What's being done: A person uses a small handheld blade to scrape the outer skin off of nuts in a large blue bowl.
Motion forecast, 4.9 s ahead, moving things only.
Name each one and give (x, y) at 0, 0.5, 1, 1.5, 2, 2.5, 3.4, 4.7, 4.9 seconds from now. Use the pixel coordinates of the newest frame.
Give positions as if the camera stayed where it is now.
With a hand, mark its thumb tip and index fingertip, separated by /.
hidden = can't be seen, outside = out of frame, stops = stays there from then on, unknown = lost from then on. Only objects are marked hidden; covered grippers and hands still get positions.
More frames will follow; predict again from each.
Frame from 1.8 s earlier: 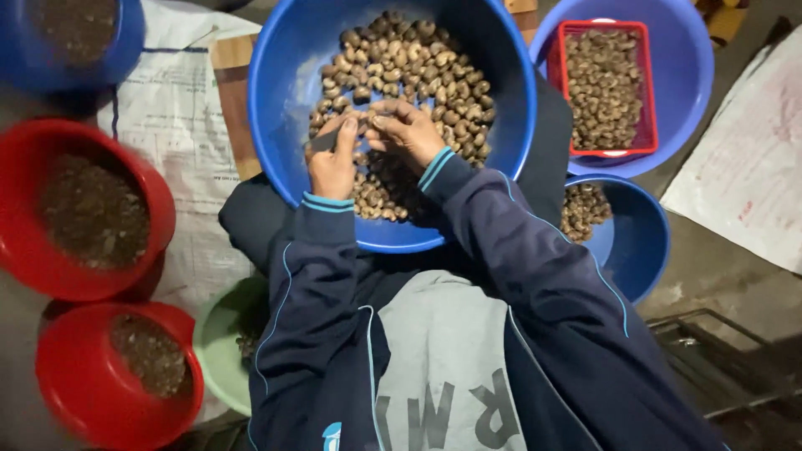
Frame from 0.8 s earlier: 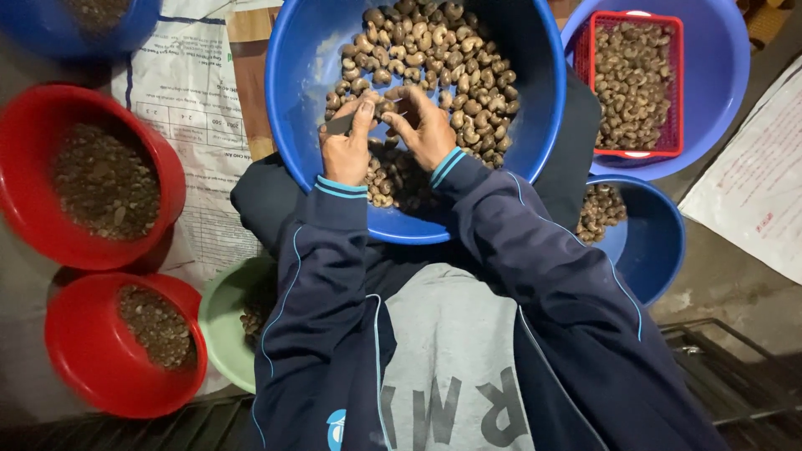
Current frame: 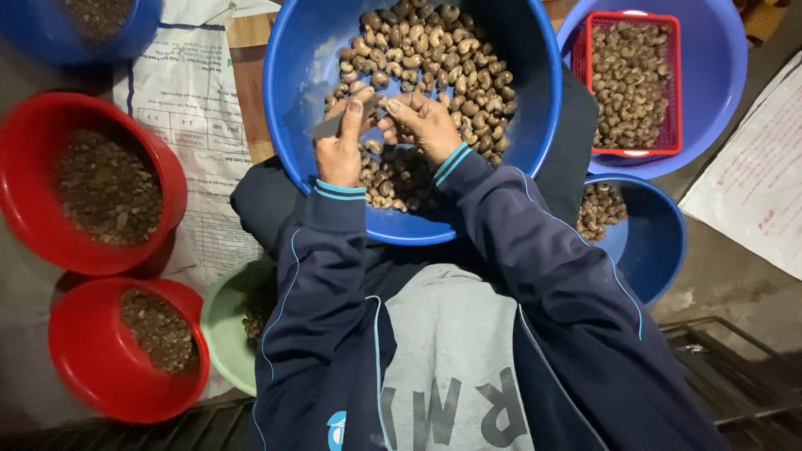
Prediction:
small metal blade: (336, 124) (335, 125) (336, 124) (342, 126) (346, 128) (341, 126) (334, 125) (333, 115) (339, 104)
left hand: (351, 104)/(364, 91) (356, 106)/(367, 94) (356, 107)/(365, 96) (362, 111)/(369, 100) (372, 112)/(376, 102) (361, 108)/(371, 100) (346, 103)/(359, 94) (283, 112)/(335, 97) (325, 102)/(336, 90)
right hand: (391, 103)/(389, 106) (395, 101)/(392, 101) (395, 100)/(389, 94) (395, 103)/(387, 97) (391, 110)/(380, 103) (390, 114)/(380, 108) (390, 113)/(380, 118) (575, 117)/(578, 98) (408, 136)/(393, 118)

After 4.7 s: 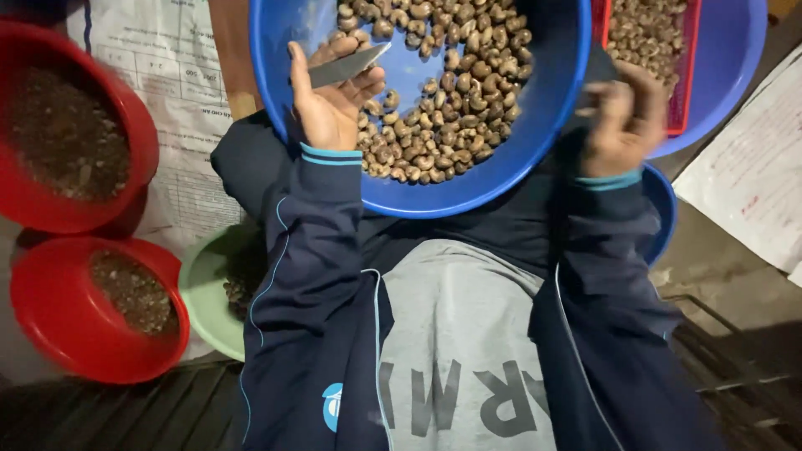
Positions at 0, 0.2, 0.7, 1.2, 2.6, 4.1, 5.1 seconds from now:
small metal blade: (345, 66) (352, 54) (362, 58) (351, 71) (362, 73) (353, 78) (356, 80)
left hand: (288, 57)/(348, 44) (337, 50)/(349, 36) (350, 47)/(356, 42) (372, 55)/(375, 47) (387, 65)/(391, 50) (380, 63)/(387, 55) (384, 67)/(389, 61)
right hand: (608, 90)/(615, 68) (423, 98)/(409, 76) (397, 104)/(390, 92) (414, 61)/(412, 38) (414, 70)/(411, 38) (409, 66)/(407, 50) (403, 73)/(401, 54)

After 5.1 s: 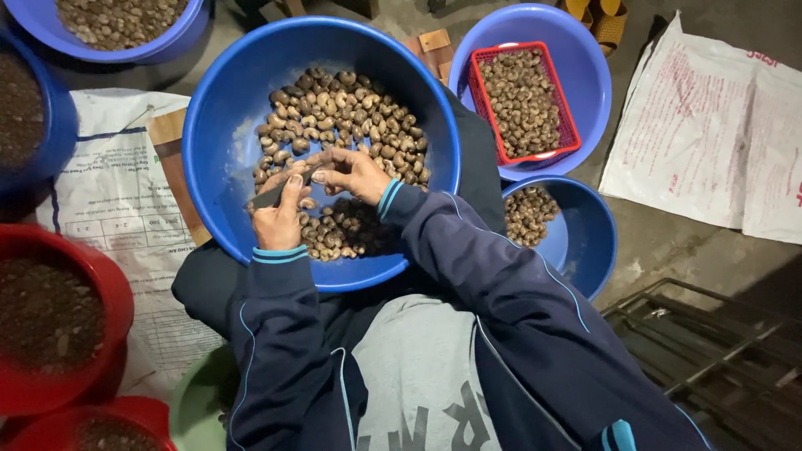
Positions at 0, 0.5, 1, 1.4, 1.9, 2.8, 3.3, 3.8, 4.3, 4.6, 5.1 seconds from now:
small metal blade: (276, 194) (278, 196) (277, 195) (275, 195) (275, 194) (267, 196) (255, 196) (255, 192) (248, 196) stops
brown cashew nut: (312, 172) (314, 174) (314, 173) (312, 172) (312, 172) (308, 174) (365, 149) hidden hidden hidden hidden
left hand: (296, 178)/(300, 171) (295, 178)/(299, 171) (294, 176)/(300, 168) (292, 176)/(298, 168) (292, 174)/(298, 166) (284, 175)/(289, 171) (278, 176)/(277, 170) (275, 173)/(283, 170) (263, 182)/(270, 165) (260, 190)/(262, 175) (262, 184)/(263, 174)
right hand: (316, 176)/(310, 162) (318, 179)/(314, 161) (318, 176)/(315, 162) (317, 174)/(314, 162) (317, 174)/(313, 161) (317, 180)/(316, 168) (379, 142)/(379, 127) (527, 188)/(532, 189) (435, 148)/(431, 130) (336, 200)/(328, 183) (309, 206)/(297, 193)

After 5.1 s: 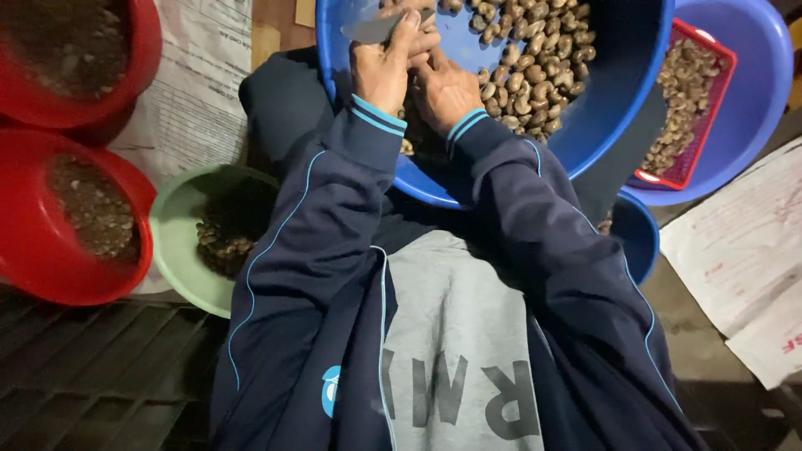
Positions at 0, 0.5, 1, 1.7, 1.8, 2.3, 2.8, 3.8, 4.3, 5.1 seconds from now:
small metal blade: (380, 26) (400, 52) (394, 65) (398, 72) (398, 70) (402, 65) (403, 65) (398, 58) (397, 56) (404, 60)
brown cashew nut: hidden (450, 53) (440, 52) (453, 67) (458, 66) (454, 63) (455, 61) (447, 53) (455, 52) (659, 132)
left hand: (414, 23)/(418, 10) (433, 50)/(441, 36) (422, 57)/(432, 45) (432, 67)/(439, 55) (432, 65)/(438, 52) (438, 59)/(445, 48) (432, 58)/(440, 49) (432, 52)/(440, 44) (430, 53)/(439, 43) (430, 61)/(438, 52)
right hand: (419, 80)/(418, 57) (458, 56)/(451, 37) (452, 64)/(448, 40) (457, 81)/(454, 52) (462, 78)/(460, 49) (451, 77)/(458, 51) (452, 73)/(459, 51) (455, 61)/(450, 42) (461, 70)/(460, 41) (670, 128)/(693, 115)

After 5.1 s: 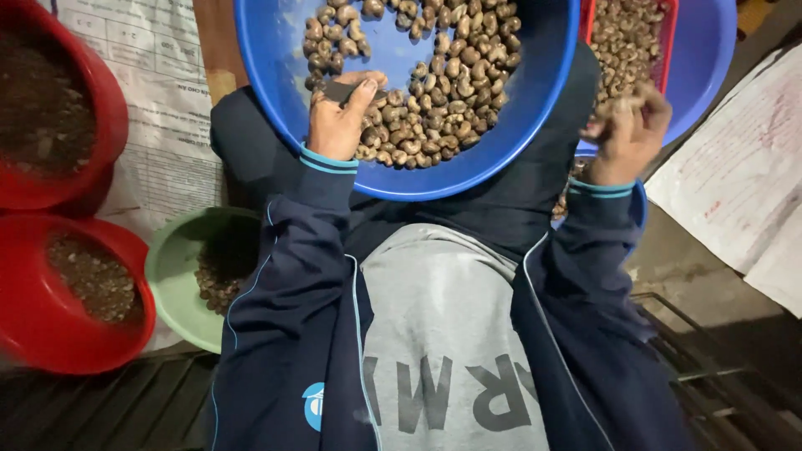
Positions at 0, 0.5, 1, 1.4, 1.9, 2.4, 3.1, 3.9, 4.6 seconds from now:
small metal blade: (346, 91) (333, 85) (320, 84) (326, 80) (338, 88) stops
left hand: (370, 88)/(378, 77) (357, 80)/(360, 64) (343, 74)/(344, 56) (352, 69)/(351, 58) (367, 78)/(374, 66) stops
right hand: (623, 103)/(643, 87) (603, 165)/(595, 165) (393, 117)/(383, 90) (382, 110)/(388, 91) (392, 72)/(393, 61) (389, 80)/(390, 61) (392, 76)/(390, 60) (392, 78)/(392, 65) (395, 78)/(392, 92)

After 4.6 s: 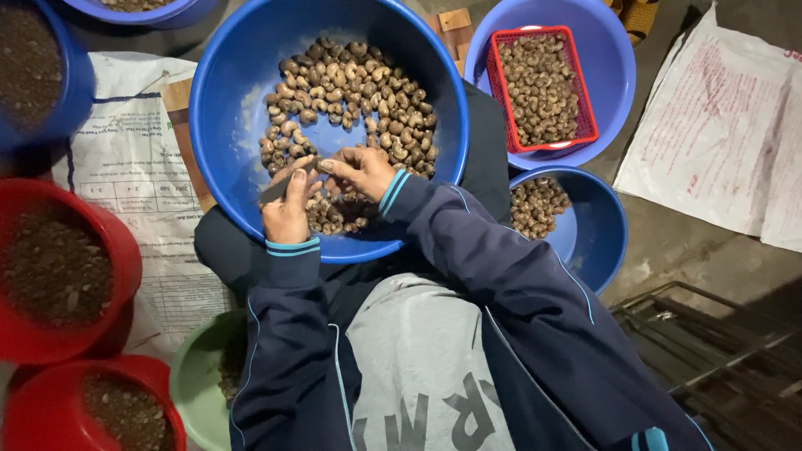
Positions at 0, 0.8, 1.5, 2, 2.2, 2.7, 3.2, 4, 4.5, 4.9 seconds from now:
small metal blade: (282, 187) (280, 188) (278, 188) (278, 187) (278, 187) (278, 187) (279, 185) (271, 184) (271, 183) (265, 188)
left hand: (299, 172)/(304, 161) (299, 174)/(304, 162) (295, 172)/(302, 160) (296, 174)/(302, 163) (298, 172)/(304, 161) (299, 172)/(303, 162) (295, 170)/(300, 158) (287, 174)/(293, 162) (281, 172)/(291, 158) (273, 177)/(286, 164)
right hand: (328, 163)/(330, 173) (324, 166)/(328, 163) (323, 169)/(334, 167) (320, 171)/(329, 165) (322, 172)/(329, 163) (320, 174)/(327, 164) (323, 176)/(327, 166) (539, 193)/(544, 202) (483, 123)/(482, 108) (341, 186)/(331, 165)

